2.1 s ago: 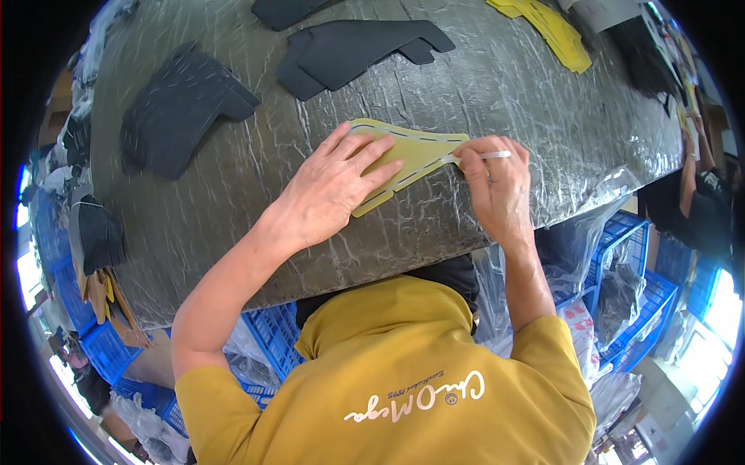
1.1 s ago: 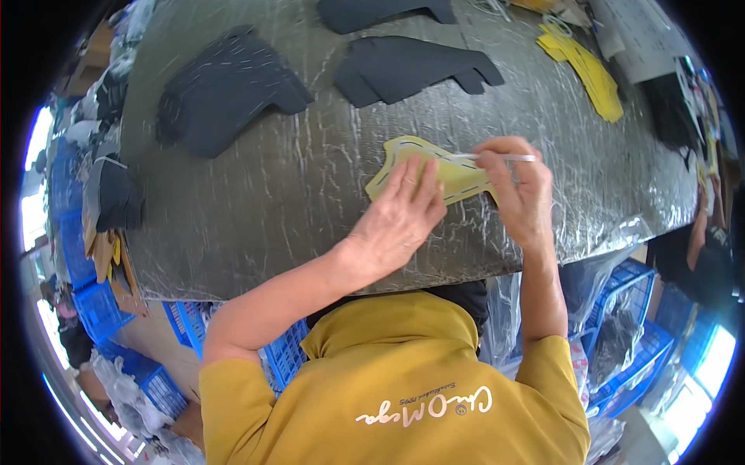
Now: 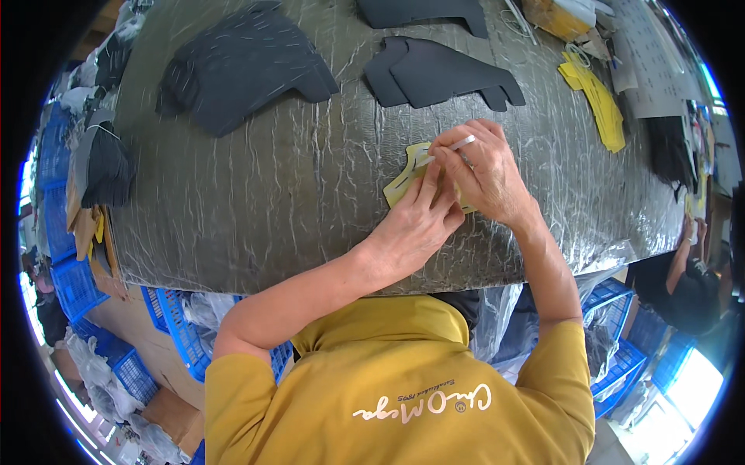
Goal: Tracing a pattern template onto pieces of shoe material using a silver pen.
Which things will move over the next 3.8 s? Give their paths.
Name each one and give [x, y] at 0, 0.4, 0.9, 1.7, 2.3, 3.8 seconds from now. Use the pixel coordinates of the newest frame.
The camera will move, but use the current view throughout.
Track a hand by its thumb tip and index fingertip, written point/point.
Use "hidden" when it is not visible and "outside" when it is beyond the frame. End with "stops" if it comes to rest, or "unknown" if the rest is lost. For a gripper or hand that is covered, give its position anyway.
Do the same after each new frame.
yellow pattern template: [428, 178] [428, 178] [428, 178] [428, 178] [428, 178] [555, 123]
silver pen: [448, 150] [468, 143] [495, 164] [528, 188] [541, 186] [584, 199]
left hand: [438, 226]/[446, 200] [430, 220]/[448, 195] [424, 219]/[447, 194] [417, 214]/[443, 191] [414, 214]/[443, 190] [401, 200]/[397, 171]
right hand: [438, 151]/[441, 153] [453, 142]/[453, 143] [481, 159]/[481, 159] [520, 181]/[519, 183] [540, 182]/[538, 182] [587, 189]/[581, 178]

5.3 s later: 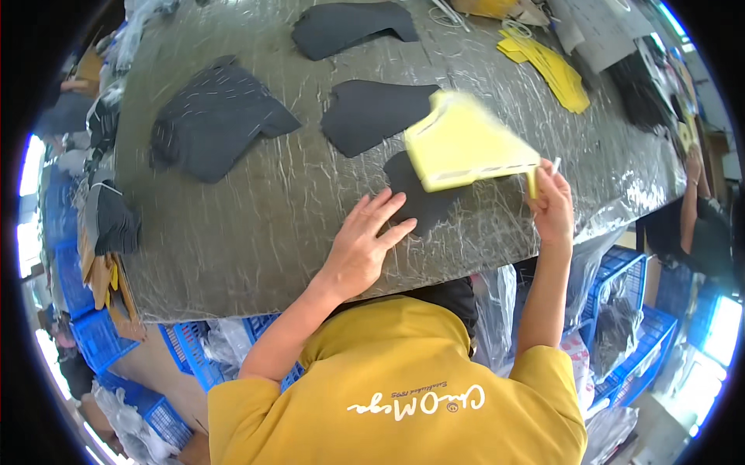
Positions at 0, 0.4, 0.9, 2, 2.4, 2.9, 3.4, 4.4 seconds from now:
yellow pattern template: [463, 145] [439, 191] [412, 201] [413, 203] [413, 201] [412, 199] [418, 187] [418, 189]
silver pen: [552, 172] [512, 160] [489, 218] [493, 221] [491, 222] [488, 219] [489, 210] [491, 210]
left hand: [381, 239]/[412, 221] [415, 244]/[424, 222] [386, 253]/[401, 229] [381, 250]/[406, 233] [380, 249]/[407, 232] [381, 249]/[408, 226] [388, 236]/[413, 214] [381, 220]/[405, 198]
right hand: [543, 167]/[535, 161] [498, 165]/[502, 155] [468, 226]/[478, 205] [476, 225]/[483, 209] [476, 221]/[479, 206] [478, 218]/[476, 199] [485, 209]/[475, 187] [489, 210]/[475, 189]

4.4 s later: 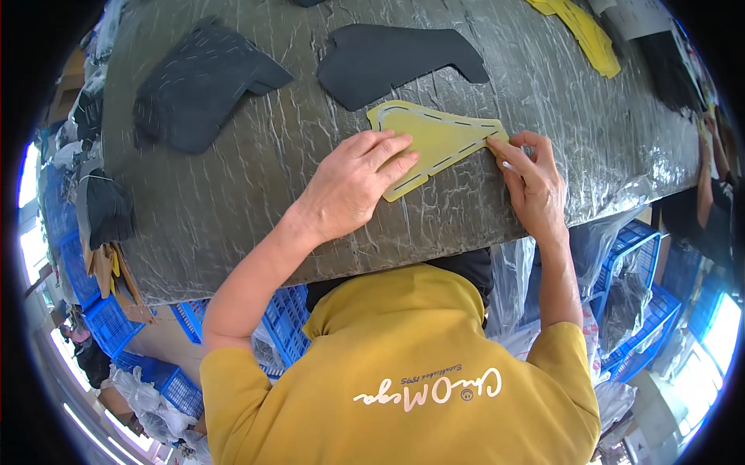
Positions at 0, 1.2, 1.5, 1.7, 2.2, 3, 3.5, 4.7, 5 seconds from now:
silver pen: [510, 167] [547, 170] [498, 180] [459, 186] [447, 186] [479, 169] [509, 150] [429, 131] [402, 139]
left hand: [383, 178]/[411, 151] [384, 167]/[417, 152] [380, 172]/[415, 153] [386, 173]/[421, 152] [397, 176]/[431, 149] [387, 171]/[420, 153] [384, 171]/[417, 154] [417, 191]/[428, 164] [428, 191]/[443, 158]
right hand: [507, 167]/[492, 142] [523, 158]/[521, 149] [489, 168]/[483, 175] [442, 186]/[443, 182] [424, 184]/[427, 178] [458, 160]/[465, 160] [492, 137]/[496, 140] [422, 133]/[423, 129] [391, 145]/[396, 141]

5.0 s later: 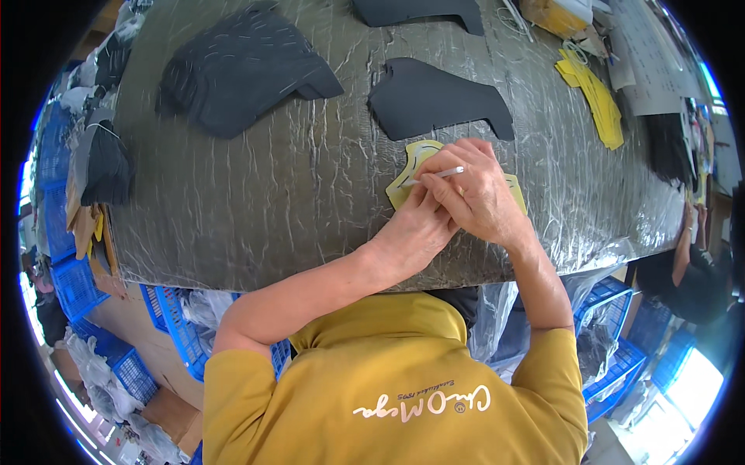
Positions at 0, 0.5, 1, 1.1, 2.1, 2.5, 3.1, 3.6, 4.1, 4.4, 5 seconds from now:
yellow pattern template: [435, 178] [435, 178] [435, 178] [435, 178] [435, 178] [435, 178] [435, 178] [435, 178] [435, 178] [447, 177] [620, 171]
silver pen: [434, 177] [452, 144] [462, 143] [472, 137] [494, 168] [521, 181] [541, 187] [550, 189] [525, 191] [545, 202] [580, 210]
left hand: [438, 226]/[457, 199] [438, 225]/[456, 199] [436, 226]/[447, 205] [436, 225]/[447, 205] [421, 219]/[437, 205] [418, 218]/[435, 205] [416, 215]/[433, 203] [416, 215]/[434, 203] [418, 215]/[436, 203] [419, 215]/[437, 187] [396, 203]/[391, 173]
right hand: [424, 179]/[428, 176] [437, 148]/[441, 152] [446, 143]/[447, 144] [450, 138]/[451, 138] [483, 164]/[483, 164] [508, 174]/[510, 176] [535, 181]/[533, 182] [544, 180]/[541, 181] [519, 197]/[522, 191] [526, 202]/[532, 197] [592, 200]/[590, 184]

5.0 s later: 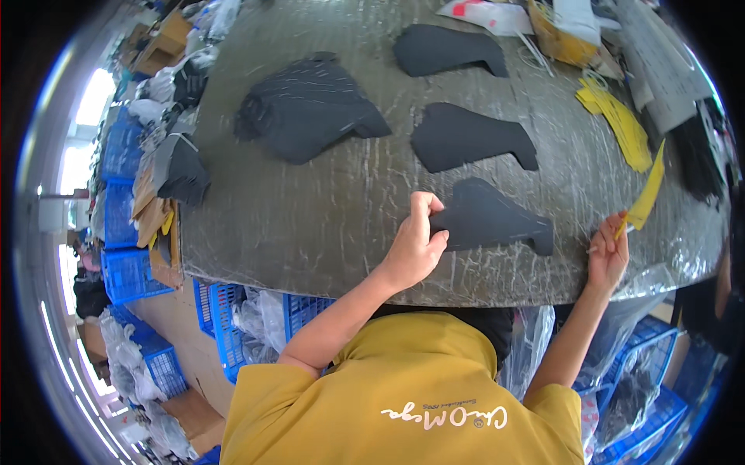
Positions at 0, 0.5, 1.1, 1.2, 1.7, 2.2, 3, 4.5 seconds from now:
yellow pattern template: [647, 192] [594, 175] [537, 182] [490, 212] [472, 219] [473, 226] [476, 215] [480, 216]
silver pen: [612, 237] [614, 237] [605, 228] [578, 231] [550, 238] stops
black shoe material piece: [487, 217] [325, 106] [319, 115] stops
black shoe material piece: [463, 137] [463, 137] [480, 220] [459, 231] [459, 231] [459, 231] hidden hidden
left hand: [435, 228]/[430, 201] [344, 149]/[337, 117] [431, 249]/[458, 223] [417, 230]/[443, 198] [438, 212]/[459, 185] [443, 259]/[467, 232] [447, 252]/[474, 227] [449, 252]/[479, 238]
right hand: [623, 225]/[620, 210] [623, 224]/[618, 215] [595, 221]/[589, 209] [564, 228]/[561, 221] [535, 240]/[541, 235] [534, 243]/[545, 229] stops

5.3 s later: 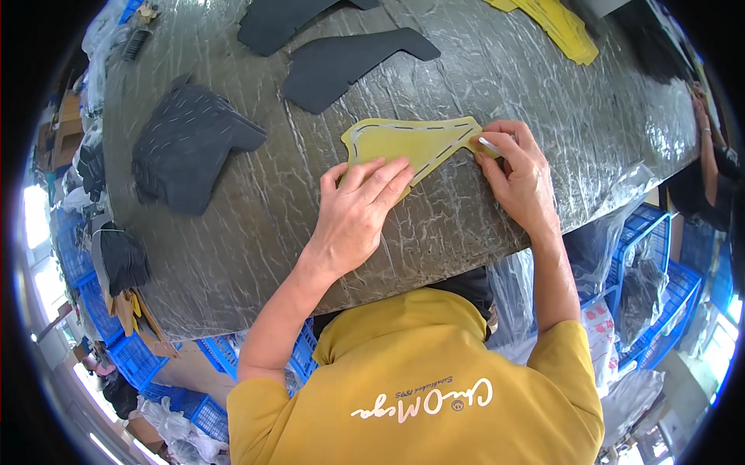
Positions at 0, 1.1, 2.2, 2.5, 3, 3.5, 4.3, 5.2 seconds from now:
silver pen: [491, 148] [470, 176] [459, 167] [492, 137] [503, 126] [512, 113] [445, 106] [408, 87]
left hand: [376, 200]/[408, 171] [365, 184]/[410, 158] [368, 185]/[414, 157] [369, 182]/[414, 157] [367, 183]/[412, 158] [397, 194]/[412, 159] [421, 199]/[420, 168] [412, 198]/[417, 162]
right hand: [481, 155]/[481, 138] [456, 171]/[452, 172] [443, 161]/[445, 160] [472, 135]/[473, 136] [491, 121]/[491, 124] [502, 106]/[499, 107] [421, 108]/[405, 100] [423, 130]/[410, 113]

